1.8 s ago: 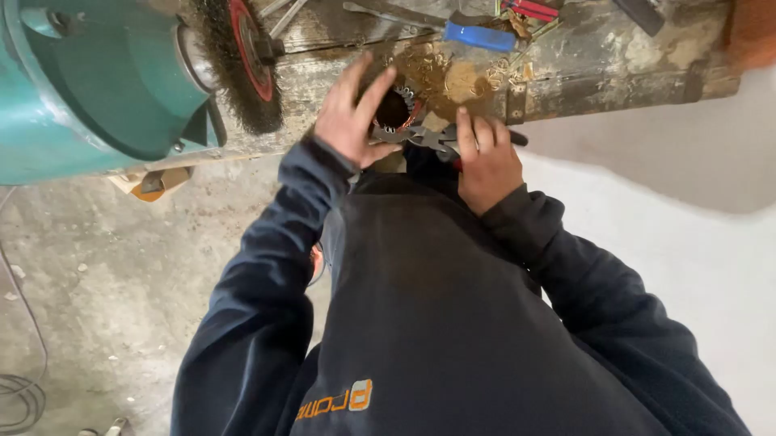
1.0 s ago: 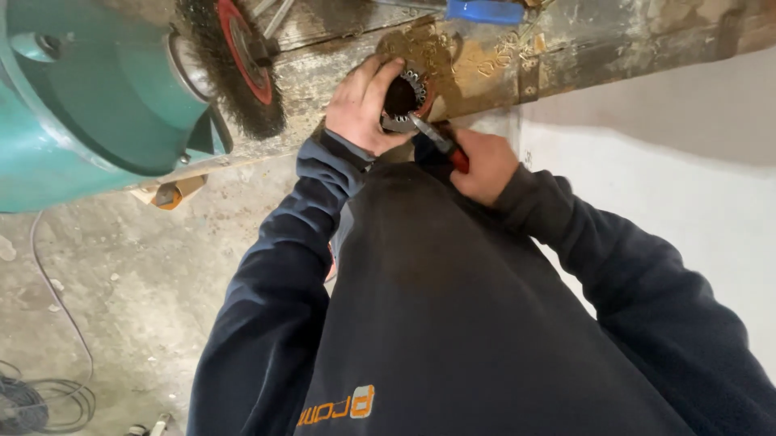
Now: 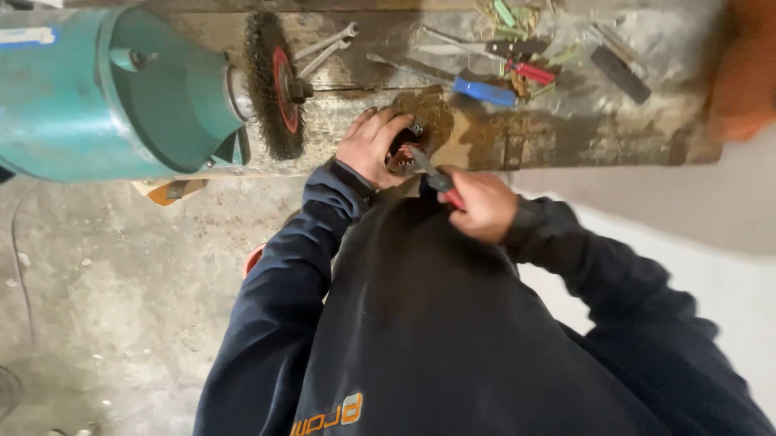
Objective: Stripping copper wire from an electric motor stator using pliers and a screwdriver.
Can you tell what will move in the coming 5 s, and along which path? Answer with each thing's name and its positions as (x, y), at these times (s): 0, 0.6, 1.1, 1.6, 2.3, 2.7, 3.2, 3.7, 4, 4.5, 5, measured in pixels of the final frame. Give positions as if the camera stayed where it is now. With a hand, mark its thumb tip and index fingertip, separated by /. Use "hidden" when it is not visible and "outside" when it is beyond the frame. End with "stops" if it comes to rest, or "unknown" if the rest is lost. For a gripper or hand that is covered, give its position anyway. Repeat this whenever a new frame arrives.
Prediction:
small motor stator with copper windings: (404, 145) (401, 145) (398, 142) (407, 135) (416, 143) (405, 144) (402, 145) (352, 165) stops
red and black pliers: (439, 182) (437, 178) (494, 142) (462, 129) (463, 141) (457, 143) (449, 149) (468, 124) (457, 127) (423, 140) (423, 140)
copper wire bundle: (404, 156) (394, 154) (410, 145) (410, 145) hidden hidden hidden (378, 155) (407, 181) (361, 195) (326, 202)
left hand: (411, 175)/(406, 116) (407, 175)/(404, 112) (389, 165)/(404, 116) (416, 166)/(408, 134) (428, 132)/(413, 130) (424, 148)/(409, 144) (419, 141)/(408, 139) (351, 149)/(362, 160) (368, 163)/(388, 174) (370, 188)/(375, 186) (357, 197)/(333, 191)
right hand: (455, 210)/(442, 177) (456, 206)/(439, 171) (522, 145)/(496, 105) (480, 132)/(454, 97) (489, 153)/(459, 132) (482, 151)/(455, 122) (463, 160)/(451, 117) (487, 137)/(477, 92) (468, 139)/(467, 92) (369, 201)/(383, 186) (312, 190)/(341, 172)

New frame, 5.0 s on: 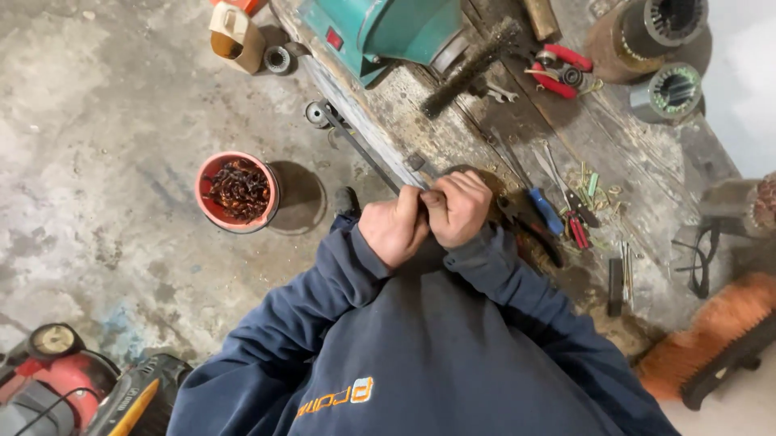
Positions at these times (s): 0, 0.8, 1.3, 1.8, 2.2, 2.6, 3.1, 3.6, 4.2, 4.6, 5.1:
copper wire bundle: (423, 203) (443, 223) (414, 218) (431, 248) (435, 250) (426, 264) (440, 248) (427, 233) (422, 205) hidden hidden
left hand: (426, 217)/(417, 198) (434, 233)/(456, 223) (420, 232)/(414, 208) (431, 256)/(427, 244) (445, 252)/(450, 241) (441, 247)/(438, 271) (442, 254)/(437, 243) (434, 246)/(436, 233) (411, 216)/(411, 209) (330, 216)/(329, 213) (349, 229)/(347, 223)
right hand: (421, 187)/(438, 193) (429, 241)/(414, 196) (401, 222)/(406, 187) (412, 257)/(450, 235) (425, 238)/(450, 240) (439, 267)/(451, 245) (439, 250)/(461, 242) (441, 232)/(455, 230) (434, 192)/(450, 207) (409, 228)/(419, 217) (431, 241)/(435, 238)

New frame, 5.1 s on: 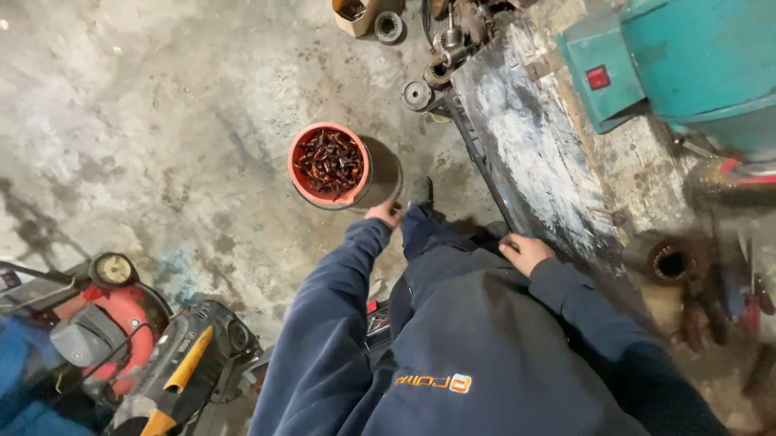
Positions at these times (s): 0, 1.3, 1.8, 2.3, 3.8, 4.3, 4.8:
small motor stator with copper windings: (664, 259) (610, 230) (619, 238) (647, 244) (631, 251) stops
red-handled screwdriver: (752, 303) (752, 303) (752, 303) outside (654, 331) stops
left hand: (403, 214)/(399, 206) (611, 255)/(633, 201) (591, 255)/(643, 210) (626, 263)/(670, 216) (601, 271)/(663, 240) stops
right hand: (500, 248)/(502, 245) (617, 221)/(631, 228) (638, 240)/(649, 249) (703, 289)/(714, 292) (585, 326)/(569, 308) (575, 324)/(569, 305) (568, 319)/(576, 305)

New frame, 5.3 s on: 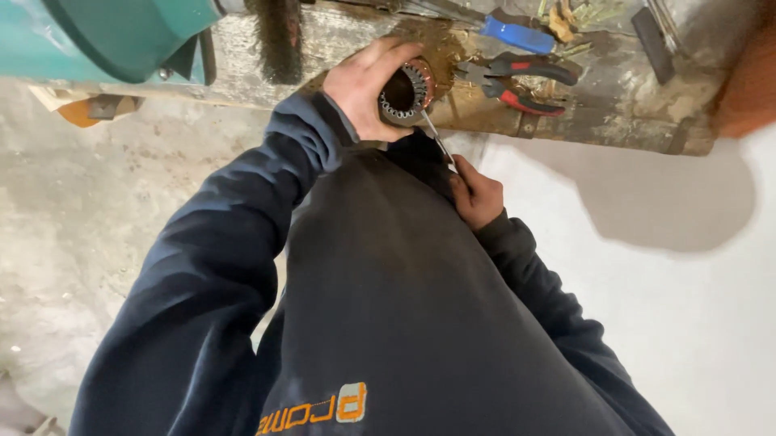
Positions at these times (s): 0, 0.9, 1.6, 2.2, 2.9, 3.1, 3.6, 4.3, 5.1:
small motor stator with copper windings: (405, 92) (406, 99) (395, 115) (398, 95) (394, 95) (399, 92) (396, 86) (396, 76) (395, 87)
red and black pliers: (512, 80) (512, 80) (512, 80) (512, 80) (512, 80) (512, 80) (505, 62) (475, 118) (438, 124)
red-handled screwdriver: (445, 150) (474, 129) (482, 118) (491, 105) outside outside outside stops
copper wire bundle: hidden hidden hidden (424, 55) (424, 55) (424, 55) (424, 55) (424, 55) (408, 65)
left hand: (411, 133)/(417, 43) (407, 137)/(419, 55) (399, 132)/(411, 60) (408, 132)/(401, 63) (402, 131)/(396, 65) (404, 132)/(397, 54) (402, 131)/(386, 52) (406, 115)/(379, 22) (397, 126)/(381, 31)
right hand: (454, 175)/(454, 155) (486, 145)/(495, 143) (414, 36)/(418, 33) (506, 138)/(512, 111) (455, 1)/outside outside (487, 101)/(505, 58) (458, 156)/(470, 128) (454, 143)/(458, 112)

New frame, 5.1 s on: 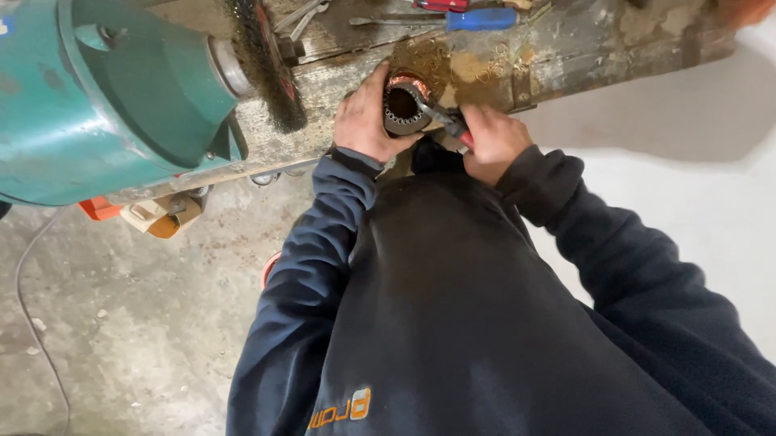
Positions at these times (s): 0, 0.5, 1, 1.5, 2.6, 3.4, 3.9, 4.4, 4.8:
red and black pliers: (453, 126) (459, 146) (415, 151) (470, 135) (475, 51) (476, 80) (475, 121) (474, 120) (485, 119)
copper wire bundle: (410, 87) (406, 89) (411, 88) (415, 86) (431, 62) stops
left hand: (418, 137)/(381, 62) (417, 143)/(384, 67) (411, 139)/(396, 74) (425, 141)/(364, 92) (441, 132)/(370, 83) (427, 135)/(393, 60) (422, 148)/(403, 70) (407, 147)/(409, 67) (426, 143)/(402, 63)
right hand: (475, 137)/(471, 108) (491, 168)/(438, 165) (435, 176)/(413, 173) (504, 170)/(431, 152) (503, 27)/outside (505, 86)/(477, 61) (511, 144)/(468, 144) (493, 147)/(482, 121) (507, 143)/(492, 104)

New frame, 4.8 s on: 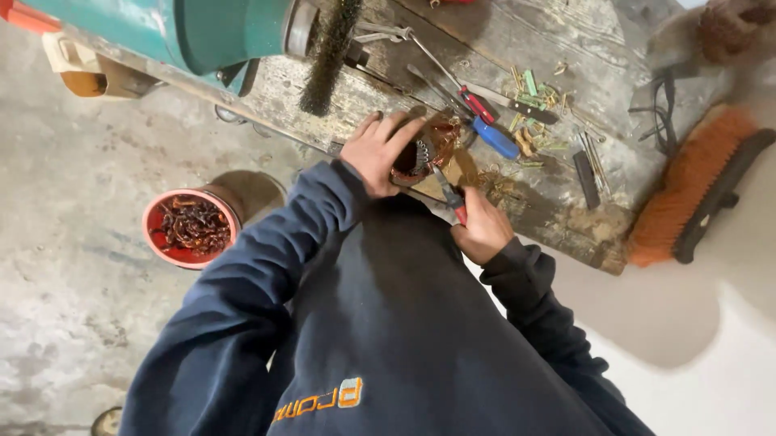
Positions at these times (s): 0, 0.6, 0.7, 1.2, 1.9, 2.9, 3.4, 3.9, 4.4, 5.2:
red and black pliers: (452, 197) (448, 184) (448, 193) (445, 197) (455, 199) (461, 195) (508, 211) (525, 193) (521, 181) (497, 124)
copper wire bundle: (445, 137) (445, 137) (445, 137) (445, 137) (445, 137) (453, 127) (478, 158) (480, 142) (486, 116) (393, 126)
left hand: (400, 189)/(420, 118) (412, 185)/(417, 123) (412, 186)/(418, 123) (408, 187)/(419, 125) (408, 186)/(414, 114) (404, 183)/(407, 108) (454, 153)/(459, 105) (449, 155)/(457, 110) (415, 120)/(395, 73) (402, 138)/(406, 133)
right hand: (459, 224)/(462, 189) (459, 212)/(460, 187) (456, 220)/(447, 203) (451, 224)/(458, 186) (466, 228)/(441, 210) (471, 221)/(446, 195) (521, 251)/(486, 219) (537, 234)/(497, 203) (533, 222)/(490, 185) (501, 150)/(509, 104)

